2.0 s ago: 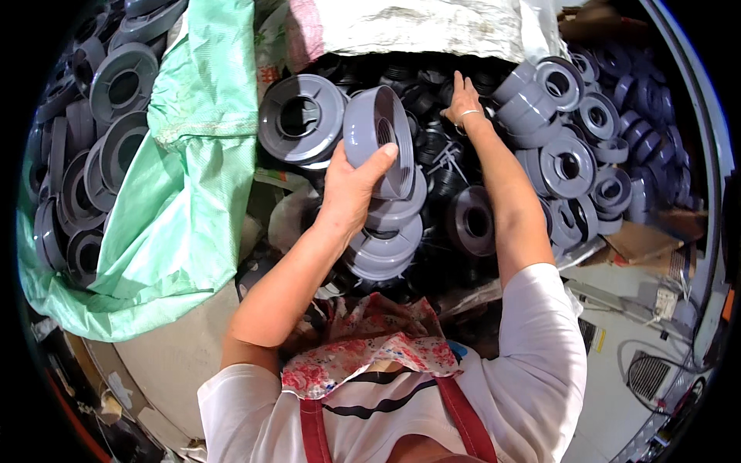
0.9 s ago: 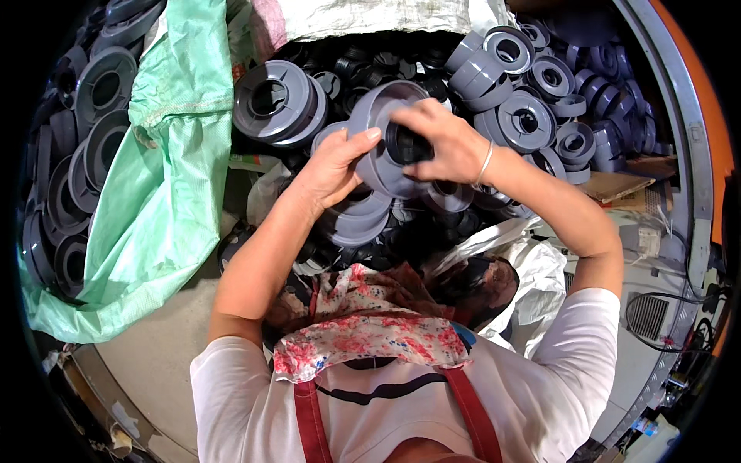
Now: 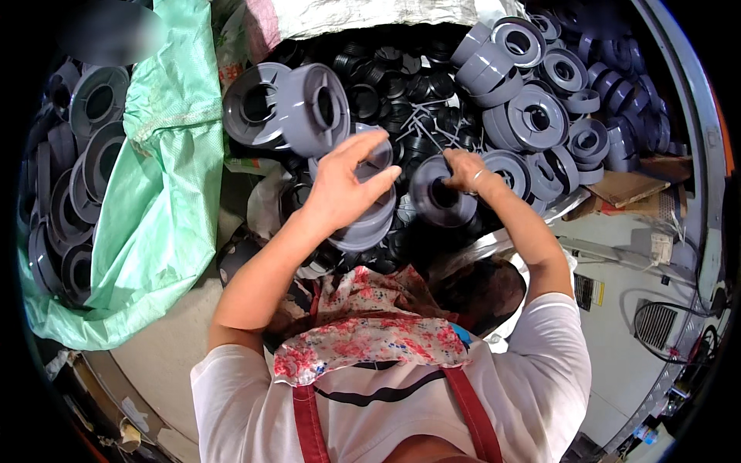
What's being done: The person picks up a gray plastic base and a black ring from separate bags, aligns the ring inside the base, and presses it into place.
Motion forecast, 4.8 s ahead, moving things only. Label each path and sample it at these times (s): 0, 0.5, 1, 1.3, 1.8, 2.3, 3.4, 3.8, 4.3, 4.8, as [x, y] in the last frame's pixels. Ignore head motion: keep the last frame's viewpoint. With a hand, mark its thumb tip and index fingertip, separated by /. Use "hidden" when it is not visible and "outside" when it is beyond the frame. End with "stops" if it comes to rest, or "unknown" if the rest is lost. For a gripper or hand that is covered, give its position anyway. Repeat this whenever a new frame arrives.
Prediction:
gray plastic base: [313, 110] [346, 84] stops
gray plastic base: [442, 191] [357, 106] [388, 124] [401, 151] [391, 143] [384, 135] [275, 100] [274, 107] stops
gray plastic base: [471, 44] [471, 44] [471, 44] [471, 44] [471, 44] [471, 44] [483, 42] [491, 45] [410, 194] [350, 125]
black threaded ring: [325, 108] [339, 96] [353, 85] stops
black threaded ring: hidden hidden [405, 119] [416, 149] [412, 133] [404, 131] [276, 100] stops
left hand: [395, 174]/[380, 135] [349, 110]/[352, 113] [365, 114]/[383, 116] [381, 132]/[397, 134] [388, 144]/[397, 136] [378, 135]/[385, 128] [349, 138]/[318, 90] [368, 146]/[355, 101] [395, 164]/[402, 169] [362, 116]/[364, 120]
right hand: [447, 175]/[445, 151] [438, 91]/[440, 75] [413, 96]/[414, 94] [418, 172]/[408, 119] [405, 150]/[415, 114] [406, 158]/[399, 106] [469, 72]/[455, 57] [490, 90]/[491, 87] [424, 194]/[433, 182] [424, 107]/[426, 104]

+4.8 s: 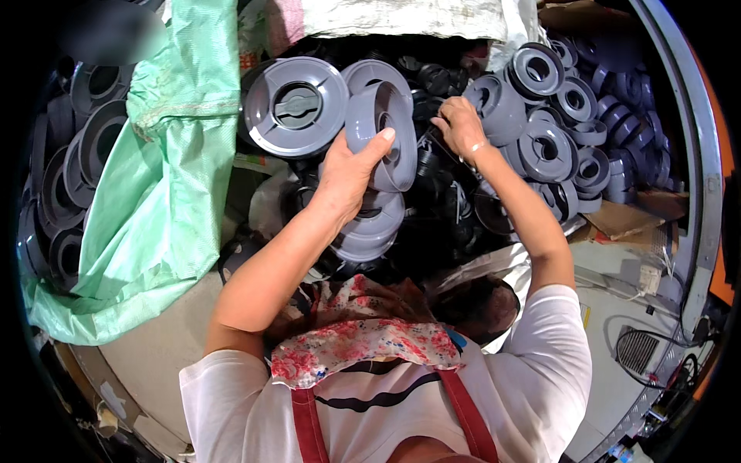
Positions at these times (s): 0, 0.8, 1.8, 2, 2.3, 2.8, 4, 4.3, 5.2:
gray plastic base: [380, 137] [418, 164] [416, 159] [405, 155] [404, 134] [385, 133] stops
gray plastic base: [496, 106] [496, 106] [496, 106] [496, 106] [496, 106] [468, 165] [433, 174] [441, 199] [446, 192]
black threaded ring: hidden [434, 170] [434, 158] [423, 154] [412, 148] [393, 137] stops
black threaded ring: hidden hidden hidden hidden hidden hidden [442, 168] [448, 196] [460, 218]
left hand: [391, 127]/[388, 130] [417, 167]/[418, 153] [414, 172]/[411, 154] [411, 165]/[409, 151] [400, 188]/[391, 128] [421, 220]/[438, 178] [413, 161]/[427, 162] [423, 181]/[437, 182] [435, 246]/[438, 185]
right hand: [442, 121]/[444, 119] [439, 146]/[446, 179] [428, 167]/[433, 189] [427, 172]/[441, 175] [436, 157]/[450, 145] [474, 203]/[463, 184] [444, 195]/[452, 145] [463, 215]/[450, 177] [477, 192]/[477, 212]

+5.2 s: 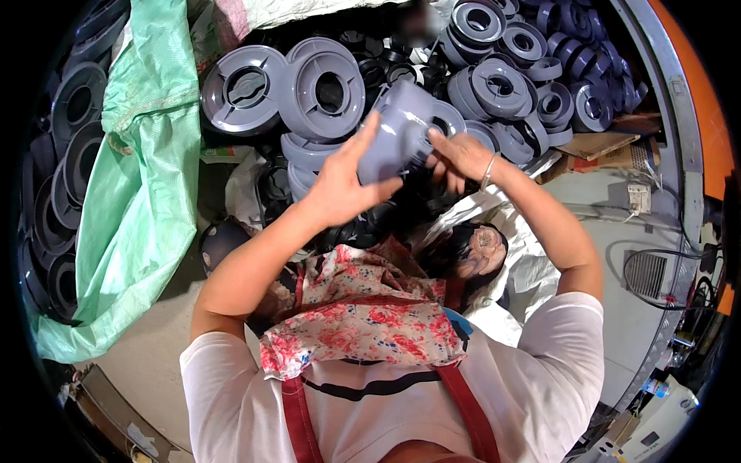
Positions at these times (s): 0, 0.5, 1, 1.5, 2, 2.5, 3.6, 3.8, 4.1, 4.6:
gray plastic base: [396, 133] [367, 223] stops
gray plastic base: [442, 123] [421, 143] [365, 119] [391, 139] [397, 152] [390, 249] stops
gray plastic base: hidden [435, 185] [435, 185] [435, 185] [430, 182] [426, 178] [369, 120] [393, 133] [389, 152] [392, 144]
black threaded ring: [417, 156] [397, 198] [380, 234] [380, 234] [380, 234] hidden hidden hidden hidden hidden
black threaded ring: hidden hidden hidden [403, 139] [411, 154] hidden [400, 249] stops
black threaded ring: hidden hidden hidden hidden hidden hidden [440, 100] [414, 127] [402, 155] [409, 139]
left hand: [396, 186]/[387, 129] [394, 195]/[422, 155] [376, 117]/[365, 118] [375, 125]/[387, 130] [386, 150]/[396, 143] [401, 243]/[410, 204] [354, 105]/[363, 111] [380, 122]/[385, 119] [376, 133]/[386, 130] [392, 153]/[393, 133]
right hand: [432, 133]/[440, 156] [437, 144]/[436, 120] [410, 80]/[418, 82] [403, 168]/[406, 114] [406, 171]/[408, 128] [433, 180]/[448, 154] [425, 122]/[447, 82] [405, 155]/[423, 96] [408, 181]/[391, 131] [391, 161]/[410, 118]

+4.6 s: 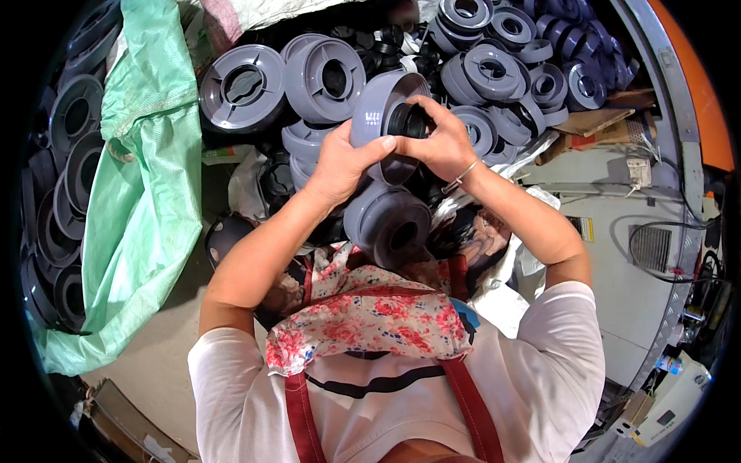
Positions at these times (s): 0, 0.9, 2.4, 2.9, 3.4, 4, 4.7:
gray plastic base: [391, 127] [407, 162] [409, 175] stops
gray plastic base: [471, 131] [465, 129] [370, 97] [378, 107] [363, 91] hidden hidden
black threaded ring: [408, 123] hidden hidden hidden [416, 161] stops
left hand: [392, 137]/[391, 119] [409, 202]/[409, 148] [354, 90]/[362, 90] [365, 101]/[375, 94] [379, 143]/[355, 87] [360, 88]/[368, 84] [371, 92]/[380, 87]
right hand: [391, 145]/[406, 104] [449, 153]/[452, 142] [383, 97]/[392, 72] [395, 121]/[395, 95] [416, 97]/[423, 85] [423, 60]/[415, 76] [403, 116]/[408, 88]

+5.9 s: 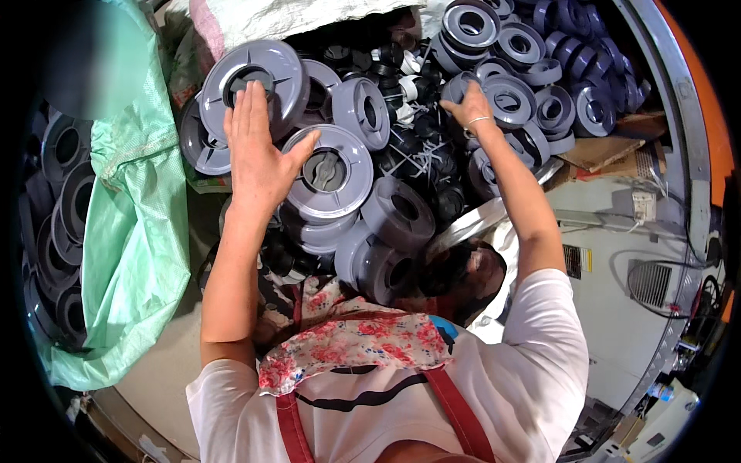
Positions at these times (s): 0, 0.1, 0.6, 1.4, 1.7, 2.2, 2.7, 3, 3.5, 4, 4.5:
gray plastic base: [255, 93] [293, 87] stops
gray plastic base: hidden hidden [371, 152] [351, 122] [376, 139] [374, 155] [228, 87] [220, 83] stops
gray plastic base: hidden [459, 103] [459, 103] [459, 103] [459, 103] [459, 103] [458, 98] [434, 100] [421, 154] [367, 134] [383, 168]
gray plastic base: hidden hidden [416, 136] [493, 92] [493, 92] [493, 92] [493, 92] hidden hidden hidden hidden
black threaded ring: [251, 89] [294, 79] stops
black threaded ring: hidden hidden hidden [424, 124] [394, 136] [393, 147] [220, 80] [212, 77] stops
black threaded ring: hidden hidden hidden hidden hidden hidden hidden hidden hidden [391, 127] [404, 163]
left hand: [307, 130]/[268, 80] [329, 140]/[314, 93] [377, 151]/[374, 142] [363, 137]/[360, 126] [361, 150]/[371, 136] [366, 172]/[373, 150] [298, 121]/[244, 73] [355, 139]/[354, 125] [397, 204]/[399, 139] [354, 135]/[368, 124] [361, 159]/[378, 147]
right hand: [441, 107]/[465, 90] [450, 122]/[472, 101] [405, 193]/[426, 132] [423, 144]/[429, 130] [395, 163]/[402, 107] [389, 166]/[402, 145] [450, 117]/[470, 89] [426, 140]/[434, 114] [417, 121]/[418, 116] [391, 146]/[401, 104] [420, 190]/[388, 139]

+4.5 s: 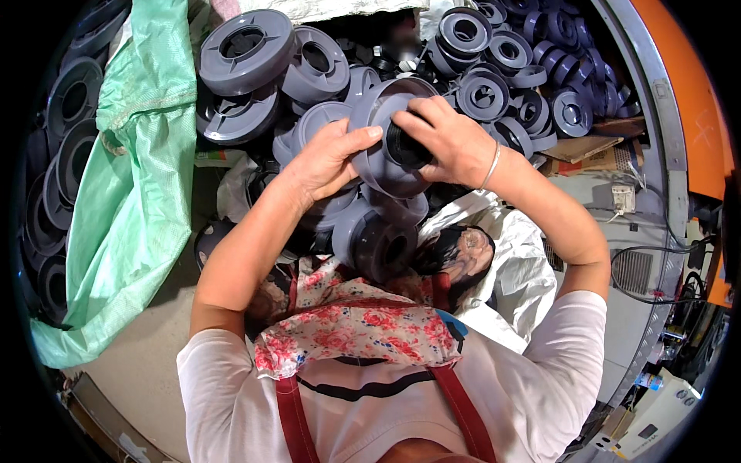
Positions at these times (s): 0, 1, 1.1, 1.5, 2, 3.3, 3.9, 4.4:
gray plastic base: [396, 137] [396, 128] [389, 131] [394, 138] [400, 163] [389, 143] [409, 233] [409, 233]
gray plastic base: hidden [462, 116] [462, 116] [462, 116] [462, 116] [462, 116] [445, 119] [397, 126]
black threaded ring: [410, 140] [403, 140] [400, 137] [406, 146] [407, 169] [405, 153] [418, 242] [418, 242]
left hand: [378, 125]/[390, 121] [398, 160]/[393, 139] [398, 156]/[392, 137] [398, 177]/[391, 150] [386, 168]/[394, 152] [401, 189]/[391, 148] [379, 157]/[379, 142] [367, 121]/[374, 120]
right hand: [423, 165]/[401, 113] [415, 128]/[407, 166] [412, 146]/[412, 160] [400, 156]/[401, 158] [421, 176]/[406, 151] [418, 156]/[411, 186] [443, 143]/[452, 120] [439, 83]/[418, 95]

